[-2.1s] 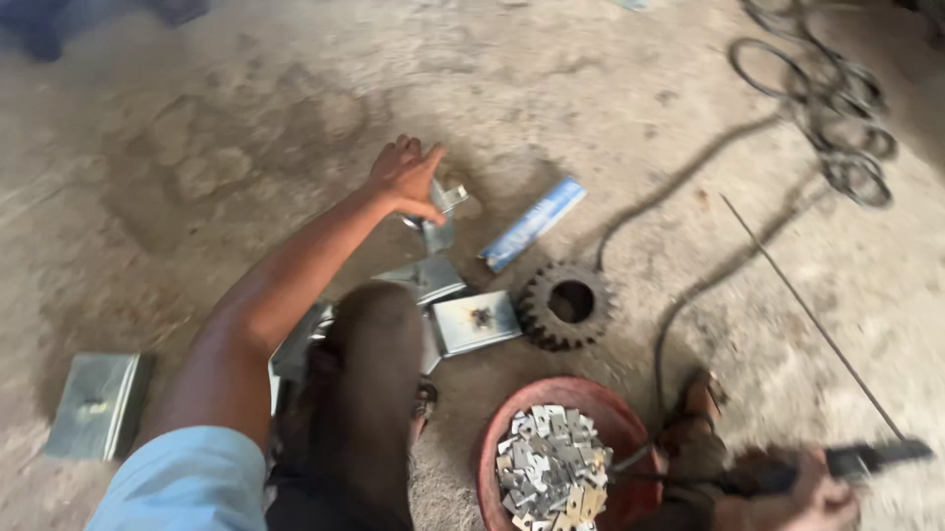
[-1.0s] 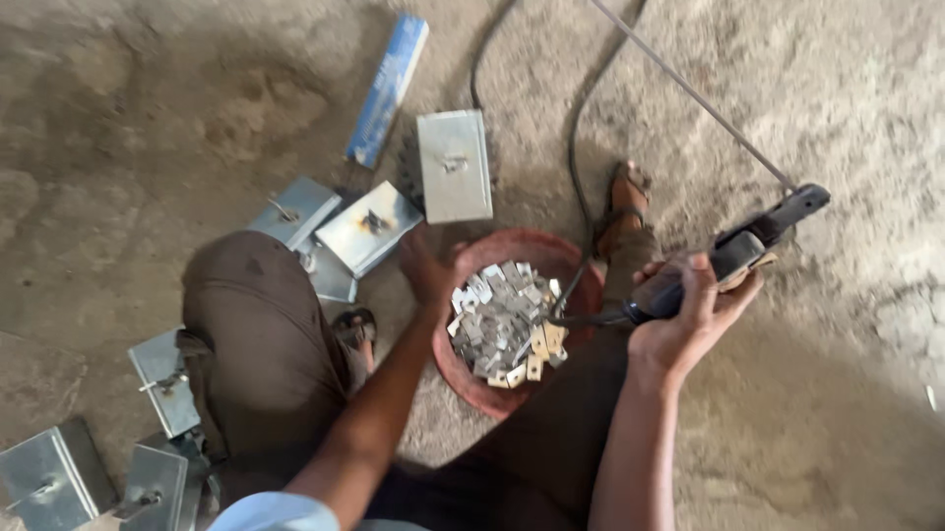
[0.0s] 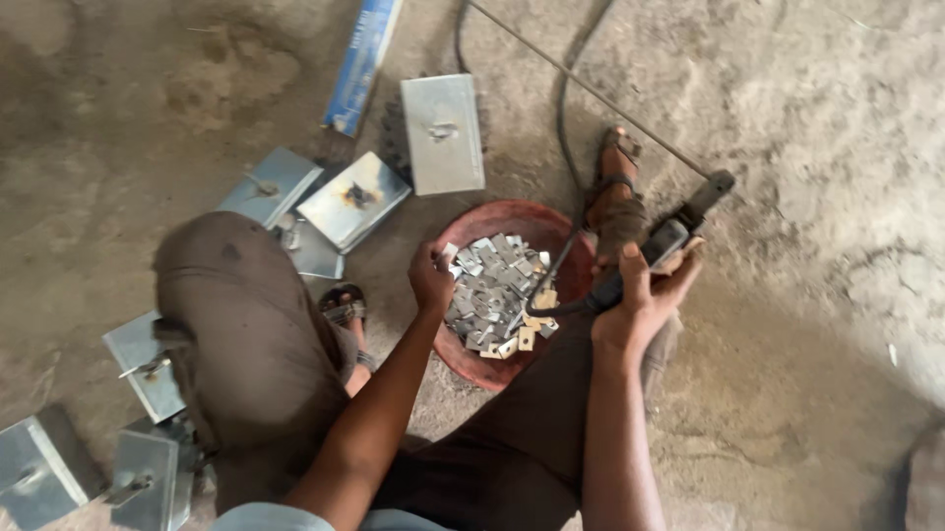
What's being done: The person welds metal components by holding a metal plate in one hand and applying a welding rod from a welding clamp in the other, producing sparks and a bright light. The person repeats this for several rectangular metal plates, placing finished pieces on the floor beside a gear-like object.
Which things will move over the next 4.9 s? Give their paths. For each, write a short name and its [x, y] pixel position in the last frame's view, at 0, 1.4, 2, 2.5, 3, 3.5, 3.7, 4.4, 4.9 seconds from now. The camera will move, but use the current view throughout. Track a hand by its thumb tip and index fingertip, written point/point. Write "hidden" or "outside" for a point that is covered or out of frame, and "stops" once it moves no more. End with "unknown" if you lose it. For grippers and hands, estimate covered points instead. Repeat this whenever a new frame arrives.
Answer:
black welding clamp with electrode rod: [664, 240] [578, 258] [571, 257] [563, 255] [553, 254] [550, 254] [552, 252] [556, 250] [571, 249]
small metal tab with hole: [447, 254] [430, 127] [423, 123] [426, 120] [424, 119] [423, 116] [423, 115] hidden hidden
left hand: [447, 254]/[439, 249] [431, 140]/[414, 135] [415, 128]/[411, 133] [415, 124]/[409, 130] stops
right hand: [629, 250]/[675, 233] [531, 276]/[593, 259] [521, 277]/[605, 250] [515, 276]/[597, 245] [505, 276]/[583, 241] [506, 277]/[584, 237] [507, 274]/[588, 236] [507, 275]/[587, 239] [528, 267]/[590, 237]

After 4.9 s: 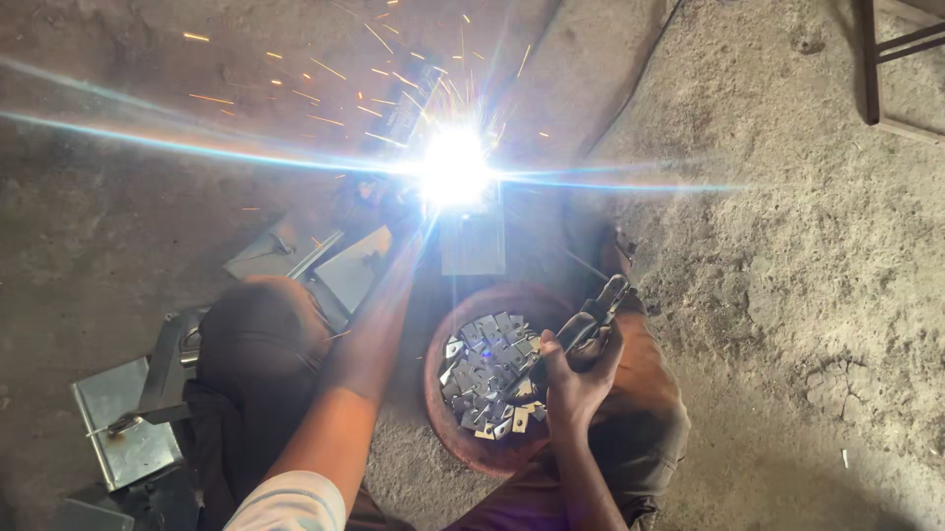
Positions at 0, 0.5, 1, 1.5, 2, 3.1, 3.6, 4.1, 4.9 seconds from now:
black welding clamp with electrode rod: [588, 324] [586, 324] [584, 315] [584, 314] [594, 325] [608, 343] [555, 334] [542, 316] [543, 317]
rectangular silver metal box: [472, 224] [472, 224] [472, 224] [472, 224] [472, 224] [431, 221] [426, 209] [417, 198] [423, 194]
left hand: [426, 187]/[417, 189] [424, 185]/[417, 189] [424, 186]/[417, 188] [423, 186]/[417, 187] [419, 183]/[413, 184] [397, 201]/[382, 215] [380, 178]/[368, 192] [374, 172]/[362, 189] [375, 168]/[360, 187]
right hand: [548, 338]/[603, 314] [546, 334]/[604, 312] [547, 330]/[601, 304] [548, 328]/[593, 306] [558, 334]/[616, 314] [562, 360]/[640, 333] [517, 362]/[590, 322] [501, 341]/[553, 310] [498, 343]/[579, 305]

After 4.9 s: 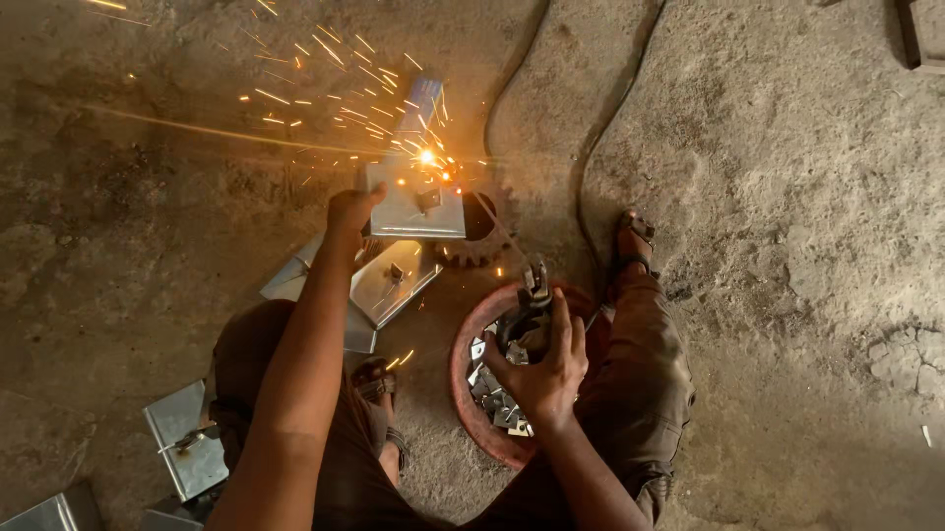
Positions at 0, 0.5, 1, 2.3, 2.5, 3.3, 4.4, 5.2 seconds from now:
black welding clamp with electrode rod: [530, 305] [520, 303] [514, 300] [514, 302] [523, 302] [518, 301] [696, 362] [722, 287]
rectangular silver metal box: [416, 201] [415, 203] [412, 206] [408, 209] [410, 205] [411, 207] [459, 255] [455, 222]
small metal tab with hole: hidden hidden hidden hidden hidden hidden [495, 292] [495, 259]
left hand: [385, 185]/[375, 204] [384, 188]/[375, 203] [378, 187]/[370, 191] [374, 187]/[368, 208] [376, 190]/[361, 209] [377, 188]/[368, 201] [467, 223]/[462, 206] [493, 356]/[493, 350]
right hand: [491, 336]/[562, 289] [486, 339]/[551, 284] [480, 341]/[545, 285] [481, 333]/[540, 282] [484, 333]/[554, 286] [481, 337]/[546, 284] [651, 354]/[733, 346] [677, 286]/[773, 279]

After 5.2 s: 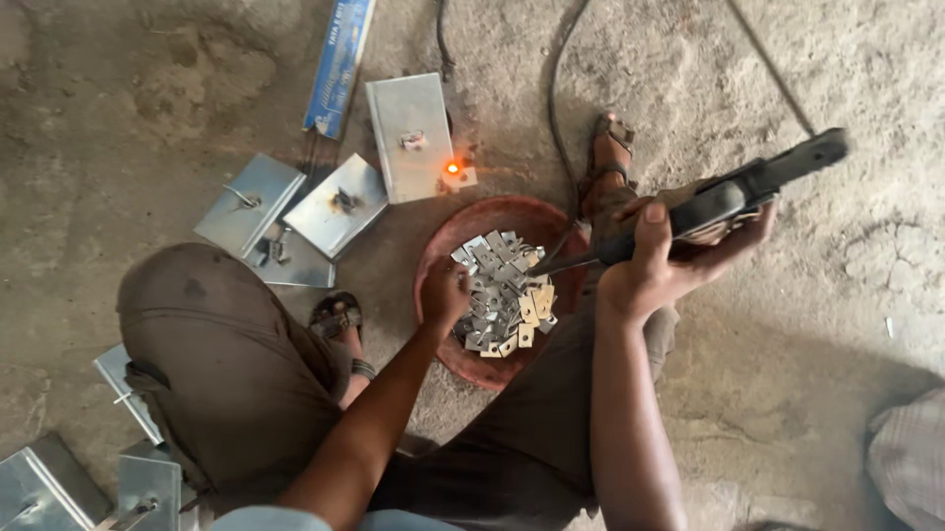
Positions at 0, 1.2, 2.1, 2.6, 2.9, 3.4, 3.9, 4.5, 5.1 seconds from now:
black welding clamp with electrode rod: [716, 202] [674, 196] [664, 212] [780, 258] [773, 234] [700, 218] [603, 217] [529, 216] [527, 216]
small metal tab with hole: hidden hidden hidden hidden [552, 281] [470, 263] [358, 119] [384, 103] [392, 114]
left hand: [464, 278]/[464, 272] [415, 149]/[420, 149] [427, 263]/[429, 265] [552, 288]/[547, 277] [552, 301]/[552, 297] [474, 268]/[466, 263] [354, 110]/[356, 128] [381, 110]/[382, 116] [395, 121]/[377, 101]
right hand: [663, 205]/[775, 188] [635, 202]/[701, 178] [622, 222]/[685, 206] [770, 245]/[803, 251] [755, 225]/[791, 227] [669, 217]/[721, 205] [570, 228]/[634, 195] [485, 242]/[560, 200] [476, 240]/[555, 199]

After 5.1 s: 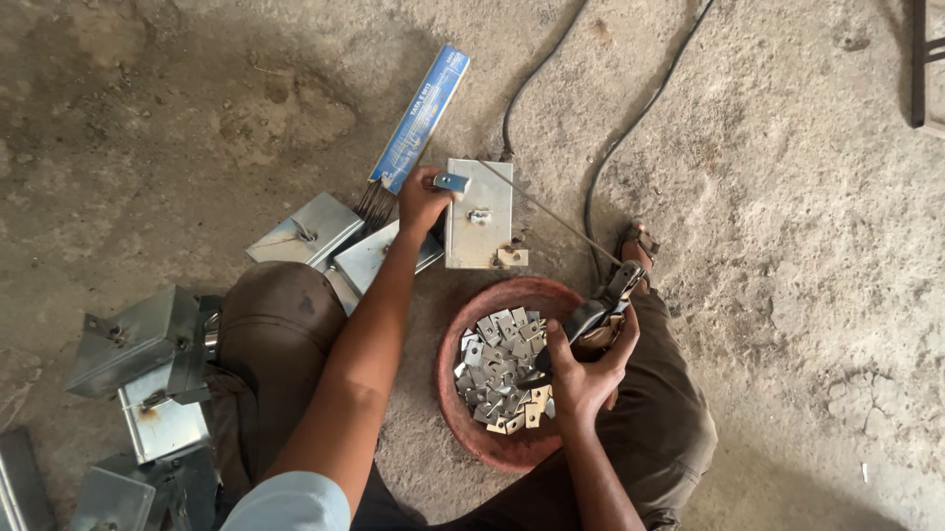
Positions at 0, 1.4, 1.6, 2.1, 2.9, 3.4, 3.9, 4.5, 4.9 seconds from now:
black welding clamp with electrode rod: [600, 310] [587, 306] [583, 303] [583, 303] [585, 302] [586, 299] [609, 301] [619, 295] [635, 308]
small metal tab with hole: [512, 257] [512, 257] [512, 257] [512, 257] [512, 257] [512, 257] [512, 257] [506, 249] [482, 241]
small metal tab with hole: [452, 183] [445, 169] [445, 168] hidden hidden hidden [439, 167] [431, 158] [436, 158]
left hand: [453, 190]/[441, 169] [432, 174]/[430, 176] [434, 175]/[432, 176] [429, 170]/[422, 164] [429, 171]/[424, 168] [428, 173]/[424, 172] [428, 175]/[425, 177] [434, 223]/[440, 232] [446, 195]/[420, 168]
right hand: [551, 322]/[624, 299] [539, 325]/[613, 293] [537, 325]/[611, 293] [538, 326]/[609, 293] [541, 322]/[608, 295] [545, 319]/[601, 291] [563, 310]/[635, 290] [573, 304]/[646, 284] [585, 315]/[661, 303]

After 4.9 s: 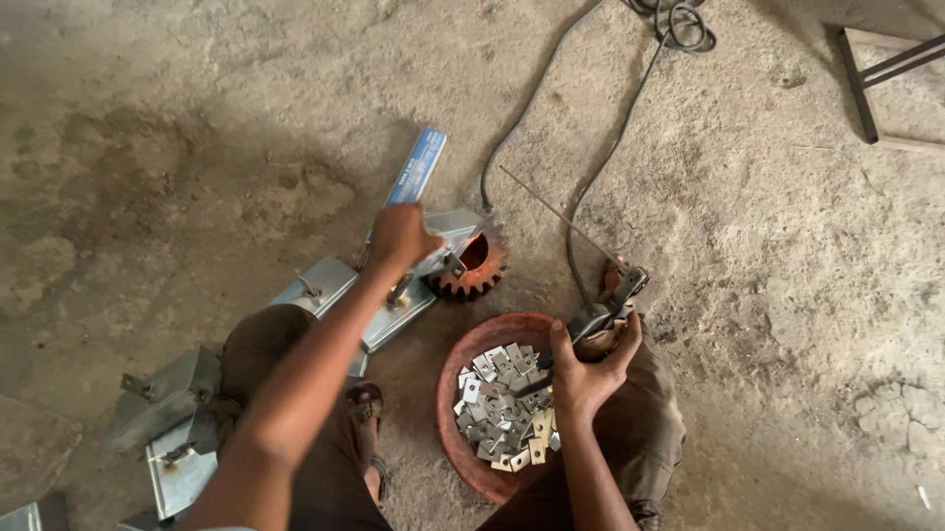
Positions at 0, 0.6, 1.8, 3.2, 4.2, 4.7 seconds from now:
black welding clamp with electrode rod: [605, 313] [535, 311] [493, 311] [494, 298] stops
rectangular silver metal box: [443, 240] [410, 244] [409, 236] [403, 228] stops
small metal tab with hole: [455, 267] [388, 271] hidden hidden hidden hidden
left hand: [443, 243]/[418, 223] [373, 210]/[374, 217] [369, 182]/[370, 188] [364, 187]/[368, 194] [352, 171]/[354, 177] [359, 175]/[358, 181]
right hand: [558, 324]/[631, 307] [500, 342]/[563, 297] [468, 349]/[516, 294] [467, 340]/[518, 284] stops

